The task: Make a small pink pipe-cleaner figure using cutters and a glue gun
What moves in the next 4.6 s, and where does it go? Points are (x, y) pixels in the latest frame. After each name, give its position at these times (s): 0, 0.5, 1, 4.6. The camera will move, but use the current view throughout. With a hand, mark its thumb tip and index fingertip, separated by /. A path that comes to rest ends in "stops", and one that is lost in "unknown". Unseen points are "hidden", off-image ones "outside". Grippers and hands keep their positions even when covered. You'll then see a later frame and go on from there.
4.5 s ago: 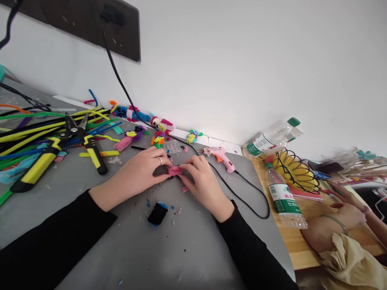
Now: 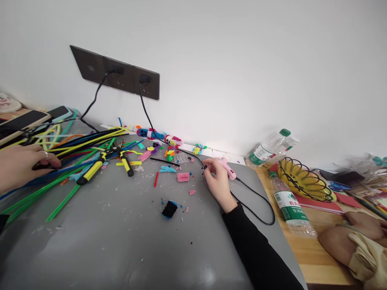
right hand: (207, 170)/(201, 164) (207, 170)/(201, 164) (200, 169)/(197, 162) (207, 164)/(207, 155)

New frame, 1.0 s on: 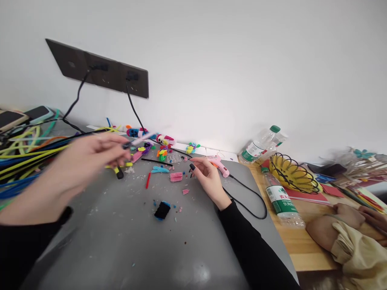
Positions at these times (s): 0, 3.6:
left hand: (140, 151)/(139, 150) (125, 143)/(129, 144)
right hand: (193, 167)/(189, 160) (199, 162)/(199, 153)

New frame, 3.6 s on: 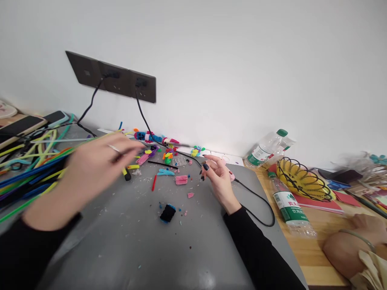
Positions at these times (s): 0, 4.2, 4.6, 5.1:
light pink pipe cleaner: hidden hidden (154, 154) (170, 162)
bunch of colorful pipe cleaners: (36, 169) hidden (83, 160) (75, 166)
teal pipe cleaner: hidden hidden (146, 157) (179, 161)
right hand: (205, 166)/(204, 157) (206, 162)/(205, 167) (155, 175)/(152, 166) (138, 169)/(145, 177)

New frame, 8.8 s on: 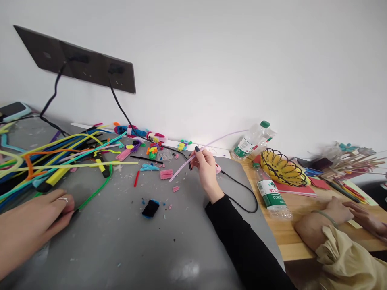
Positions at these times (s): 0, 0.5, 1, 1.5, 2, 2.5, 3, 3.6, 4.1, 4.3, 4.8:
light pink pipe cleaner: (203, 148) (204, 150) (196, 154) (195, 156) (188, 151) (173, 160) (168, 169) (169, 171) (167, 162) (164, 157) (158, 152)
right hand: (194, 147)/(193, 157) (196, 148)/(194, 158) (192, 149)/(190, 158) (190, 151)/(188, 156) (219, 146)/(210, 150) (181, 163)/(180, 171) (176, 168)/(173, 173) (172, 170)/(173, 177) (172, 166)/(167, 171) (173, 164)/(167, 175) (175, 157)/(178, 177)

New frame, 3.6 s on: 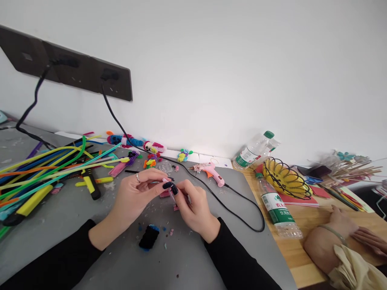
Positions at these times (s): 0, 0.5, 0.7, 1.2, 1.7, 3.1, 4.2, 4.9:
light pink pipe cleaner: (172, 192) (170, 183) (166, 177) (159, 171) (156, 171) (159, 169) stops
left hand: (168, 183)/(166, 181) (165, 179)/(161, 179) (155, 171)/(153, 170) (140, 160)/(137, 157) (140, 154)/(131, 154) (144, 156)/(141, 154) (142, 155)/(138, 156) (144, 157)/(139, 156)
right hand: (175, 190)/(175, 199) (175, 187)/(169, 192) (176, 185)/(169, 197) (179, 178)/(181, 198) (176, 180)/(174, 200) (180, 179)/(178, 175) (180, 179)/(175, 180) (181, 176)/(178, 178)

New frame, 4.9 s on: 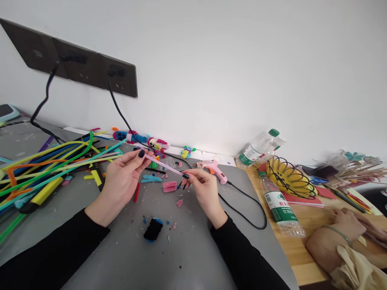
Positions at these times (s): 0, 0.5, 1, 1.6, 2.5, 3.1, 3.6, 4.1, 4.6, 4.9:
light pink pipe cleaner: (164, 166) (167, 169) (163, 170) (165, 170) (163, 172) (162, 171) (162, 173) (162, 173) (165, 178) (168, 177)
left hand: (148, 152)/(143, 151) (155, 158)/(154, 155) (171, 174)/(168, 172) (171, 171)/(171, 167) (174, 175)/(168, 175) (174, 171)/(171, 176) (169, 174)/(163, 187) (167, 174)/(160, 187) (168, 177)/(169, 184) (171, 179)/(177, 177)
right hand: (185, 172)/(181, 174) (175, 181)/(172, 177) (179, 177)/(174, 179) (180, 178)/(173, 183) (181, 181)/(171, 185) (175, 181)/(169, 191) (173, 184)/(165, 192) (173, 185)/(165, 193) (178, 184)/(174, 194) (182, 181)/(179, 191)

